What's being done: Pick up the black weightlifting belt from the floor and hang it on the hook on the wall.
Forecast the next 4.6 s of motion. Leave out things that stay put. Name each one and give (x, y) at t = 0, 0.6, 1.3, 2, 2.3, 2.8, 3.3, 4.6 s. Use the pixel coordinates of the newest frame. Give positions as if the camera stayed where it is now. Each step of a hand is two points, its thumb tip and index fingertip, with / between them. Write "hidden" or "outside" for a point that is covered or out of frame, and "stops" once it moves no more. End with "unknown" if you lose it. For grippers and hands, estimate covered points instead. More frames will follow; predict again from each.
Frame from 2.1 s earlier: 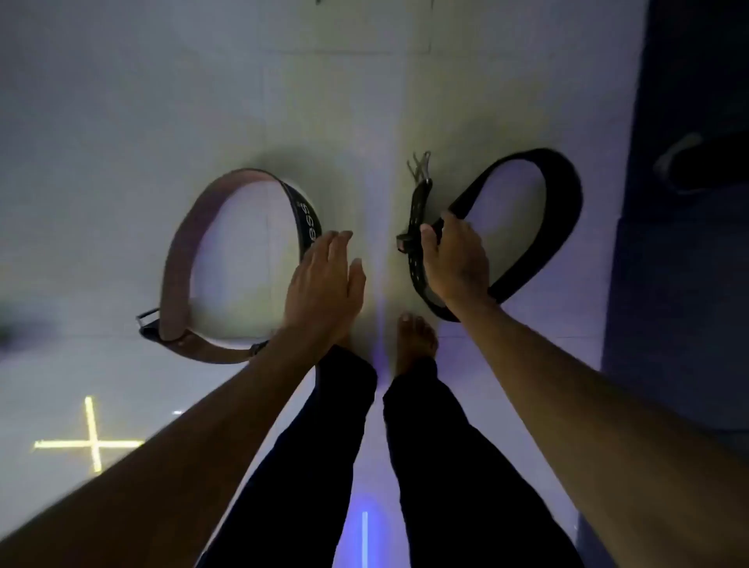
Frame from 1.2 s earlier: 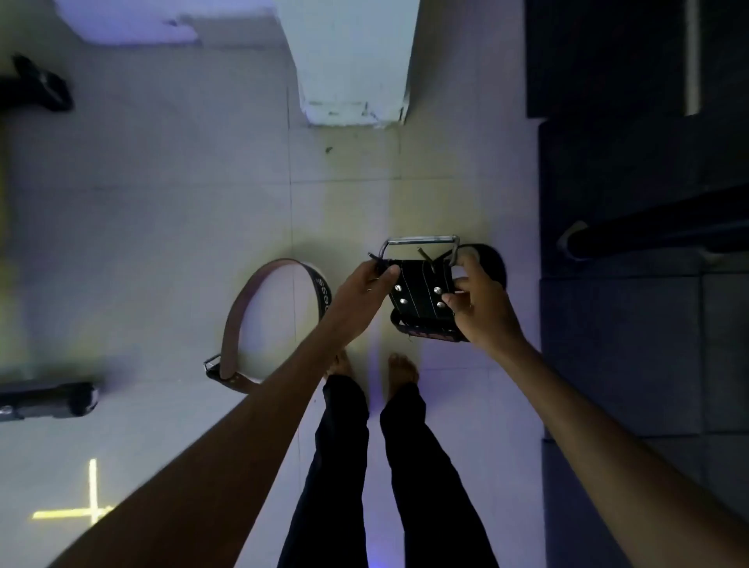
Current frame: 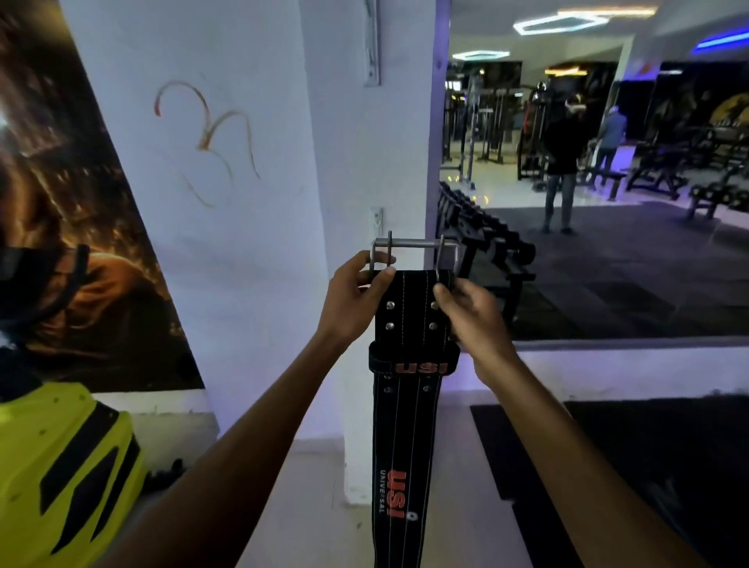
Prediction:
black USI weightlifting belt: (404, 433) (390, 328) (389, 301) (385, 301) (386, 302) (404, 289) (411, 293) (411, 310)
left hand: (389, 268)/(392, 265) (366, 89)/(371, 95) (355, 48)/(357, 52) (356, 79)/(348, 74) (360, 92)/(358, 93) (370, 143)/(380, 151) (398, 319)/(397, 318) (391, 109)/(371, 56)
right hand: (437, 289)/(432, 286) (416, 254)/(417, 245) (399, 244)/(403, 249) (427, 134)/(431, 123) (408, 106)/(410, 109) (426, 86)/(432, 75) (440, 103)/(449, 90) (433, 116)/(455, 108)

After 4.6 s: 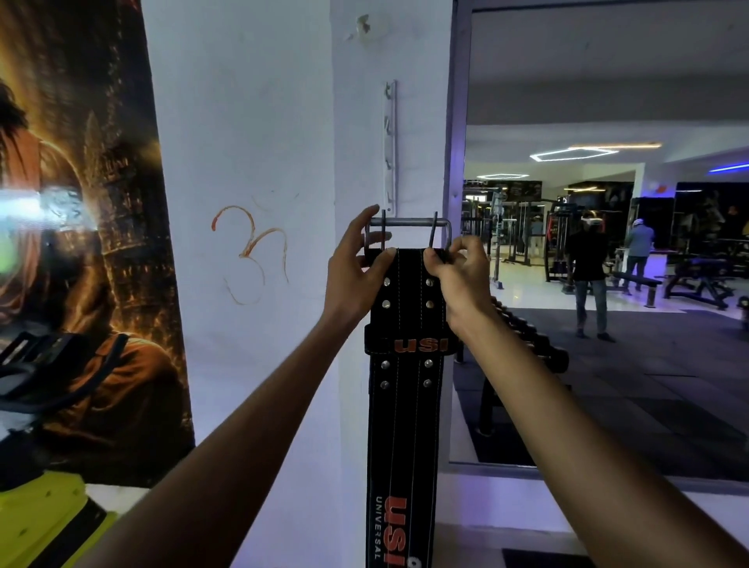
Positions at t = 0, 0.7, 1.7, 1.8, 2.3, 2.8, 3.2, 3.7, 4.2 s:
black USI weightlifting belt: (404, 439) (430, 407) (384, 319) (386, 315) (391, 308) (393, 310) (389, 312) (418, 522) (418, 522)
left hand: (388, 249)/(372, 208) (399, 256)/(398, 247) (371, 209)/(367, 197) (372, 207)/(359, 193) (374, 203)/(375, 204) (372, 205)/(361, 198) (371, 212)/(361, 202) (338, 361)/(332, 349) outside
right hand: (427, 253)/(447, 247) (434, 249)/(433, 240) (400, 203)/(401, 199) (400, 201)/(402, 199) (404, 196)/(405, 192) (401, 203)/(410, 188) (399, 213)/(409, 196) (377, 376)/(371, 361) outside

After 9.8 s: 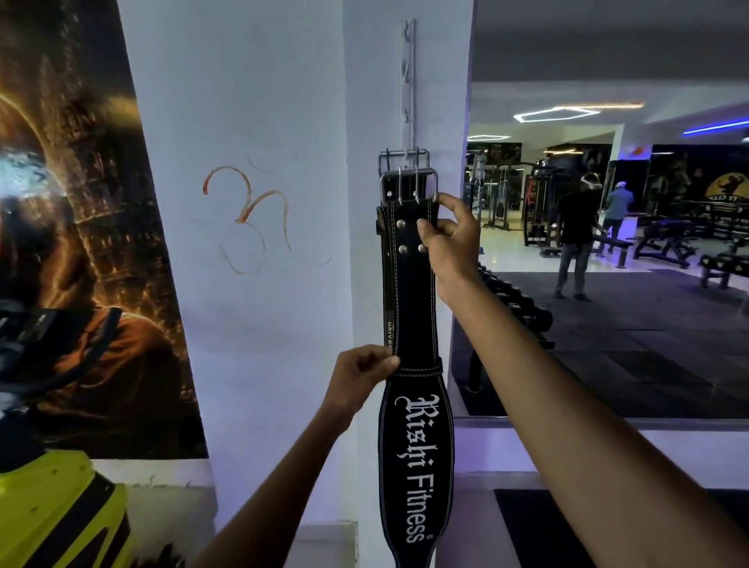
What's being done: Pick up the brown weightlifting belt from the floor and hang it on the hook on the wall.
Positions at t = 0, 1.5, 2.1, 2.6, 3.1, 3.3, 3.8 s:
brown and black Rishi Fitness weightlifting belt: (414, 398) (434, 364) (408, 284) (403, 237) (411, 219) (411, 220) (409, 226)
left hand: (395, 369)/(393, 358) (419, 187)/(418, 181) (399, 141)/(401, 136) (401, 89)/(404, 80) (406, 66)/(402, 73) (407, 71)/(400, 79) (402, 83)/(397, 93)
right hand: (422, 225)/(432, 198) (446, 199)/(465, 174) (418, 148)/(418, 133) (418, 99)/(420, 82) (415, 55)/(426, 54) (414, 63)/(424, 58) (413, 78)/(422, 71)

